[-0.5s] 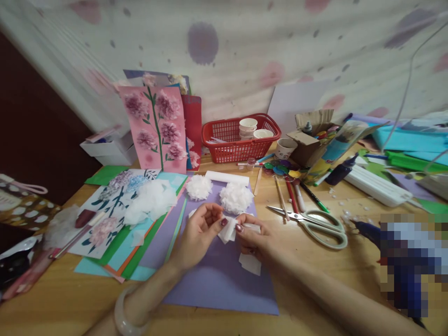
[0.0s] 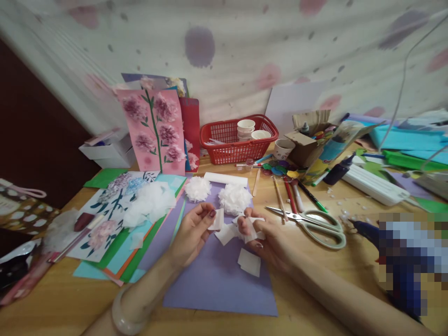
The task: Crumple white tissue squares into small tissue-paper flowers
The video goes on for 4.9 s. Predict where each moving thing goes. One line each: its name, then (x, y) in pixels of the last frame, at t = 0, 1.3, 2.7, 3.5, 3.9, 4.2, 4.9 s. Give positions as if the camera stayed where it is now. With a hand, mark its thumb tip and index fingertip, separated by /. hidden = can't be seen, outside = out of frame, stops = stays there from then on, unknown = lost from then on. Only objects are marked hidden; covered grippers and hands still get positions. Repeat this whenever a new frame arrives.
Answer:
small stack of white tissue squares: (254, 230) hidden hidden hidden hidden hidden (256, 241)
thin white tissue square: (216, 220) (235, 224) (236, 219) (233, 229) (232, 228) (230, 235) (232, 232)
left hand: (218, 213)/(214, 211) (228, 232)/(237, 224) (185, 190)/(177, 184) (232, 232)/(233, 227) (228, 226)/(226, 216) (230, 230)/(228, 230) (232, 245)/(224, 249)
right hand: (250, 232)/(249, 219) (239, 223)/(234, 234) (246, 229)/(247, 228) (238, 230)/(233, 235) (236, 231)/(231, 235) (233, 236)/(236, 246) (228, 239)/(236, 249)

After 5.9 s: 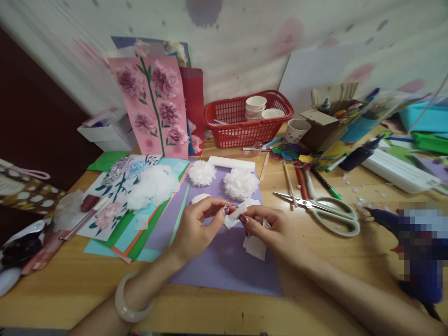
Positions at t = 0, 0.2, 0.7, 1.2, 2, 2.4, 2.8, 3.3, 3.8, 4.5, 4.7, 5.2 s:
thin white tissue square: (234, 214) (238, 214) (222, 200) (232, 211) (235, 219) (235, 219) (235, 220) (236, 217) (238, 215) (231, 209) (232, 210) (144, 174)
left hand: (226, 212)/(234, 209) (229, 219)/(237, 214) (215, 198)/(215, 194) (218, 203)/(226, 202) (229, 222)/(243, 210) (229, 221)/(245, 212) (228, 215)/(232, 215) (237, 223)/(229, 228) (234, 216)/(237, 213) (225, 205)/(224, 202) (230, 212)/(226, 205) (152, 177)/(147, 168)
right hand: (241, 218)/(238, 228) (240, 217)/(239, 229) (241, 217)/(238, 224) (239, 216)/(242, 225) (243, 214)/(238, 223) (242, 216)/(241, 225) (240, 219)/(235, 225) (241, 217)/(246, 235) (241, 217)/(241, 229) (241, 217)/(242, 225) (239, 219)/(239, 226) (251, 199)/(241, 208)

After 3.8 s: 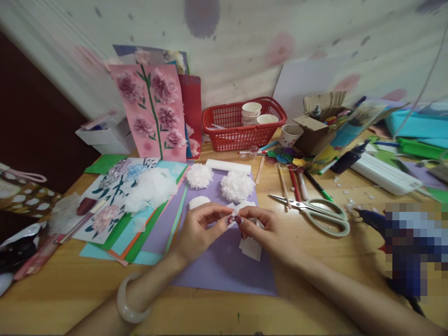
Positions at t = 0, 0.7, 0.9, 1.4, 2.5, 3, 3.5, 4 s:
thin white tissue square: (234, 216) (227, 210) (228, 211) (142, 176) hidden hidden hidden hidden
left hand: (230, 217)/(233, 215) (221, 206)/(220, 204) (227, 213)/(222, 206) (151, 179)/(146, 170) (230, 223)/(219, 229) (233, 213)/(225, 224) (228, 219)/(231, 217) (230, 221)/(226, 224)
right hand: (237, 218)/(237, 230) (237, 218)/(237, 226) (235, 220)/(235, 227) (247, 201)/(237, 209) (236, 218)/(234, 215) (233, 223)/(236, 229) (242, 212)/(242, 219) (242, 212)/(240, 220)

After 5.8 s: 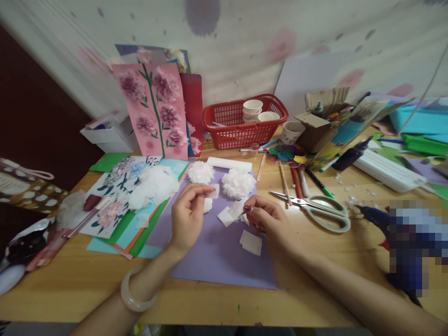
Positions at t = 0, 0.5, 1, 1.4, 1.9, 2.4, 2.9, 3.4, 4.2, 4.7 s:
thin white tissue square: (238, 209) (236, 208) (236, 208) (236, 210) (229, 206) (232, 208) (228, 206) (228, 203) (234, 214) (234, 214)
left hand: (202, 194)/(214, 192) (228, 211)/(239, 208) (228, 211)/(240, 207) (231, 213)/(238, 211) (217, 197)/(219, 197) (227, 204)/(228, 211) (220, 200)/(222, 205) (218, 198)/(220, 198) (229, 213)/(237, 212) (228, 212)/(234, 211)
right hand: (247, 212)/(246, 214) (241, 207)/(236, 215) (239, 209)/(236, 214) (237, 212)/(236, 218) (238, 215)/(237, 220) (241, 216)/(240, 222) (241, 213)/(242, 219) (243, 211)/(243, 217) (236, 213)/(237, 221) (238, 212)/(235, 221)

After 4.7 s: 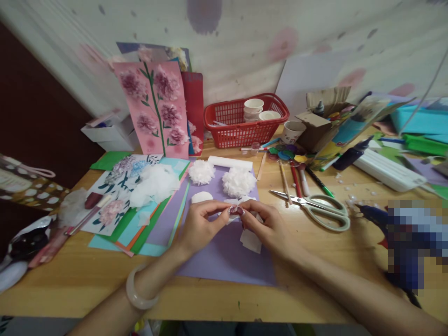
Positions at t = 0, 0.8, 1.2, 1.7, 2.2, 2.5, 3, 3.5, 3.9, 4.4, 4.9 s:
thin white tissue square: (234, 212) (235, 213) (235, 211) (235, 212) (235, 211) (235, 212) (235, 211) (230, 204) (214, 188) (189, 180) (147, 171)
left hand: (229, 211)/(235, 209) (230, 214)/(238, 213) (229, 214)/(238, 214) (228, 213)/(236, 213) (229, 214)/(236, 215) (229, 213)/(236, 213) (227, 211)/(233, 211) (221, 200)/(222, 198) (207, 189)/(208, 188) (181, 181)/(182, 179) (141, 170)/(147, 161)
right hand: (239, 211)/(236, 219) (238, 210)/(237, 220) (239, 211)/(238, 221) (239, 210)/(238, 220) (240, 210)/(239, 220) (239, 210)/(238, 221) (238, 212)/(237, 221) (240, 212)/(239, 221) (242, 209)/(241, 217) (243, 204)/(238, 218) (254, 191)/(244, 204)

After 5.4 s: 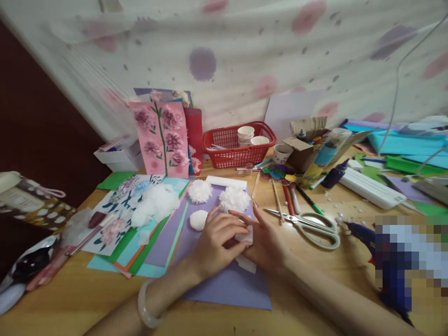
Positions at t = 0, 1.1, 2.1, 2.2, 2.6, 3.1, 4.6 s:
small stack of white tissue squares: (244, 235) (234, 229) (229, 227) stops
left hand: (248, 241)/(249, 237) (231, 233)/(227, 237) (224, 233)/(223, 235) (224, 233)/(224, 236) (226, 232)/(226, 237) (227, 231)/(226, 237) (220, 229)/(225, 212)
right hand: (249, 203)/(235, 213) (235, 235)/(227, 215) (229, 230)/(234, 235) (228, 232)/(234, 236) (230, 232)/(234, 236) (234, 233)/(232, 236) (234, 229)/(233, 232)

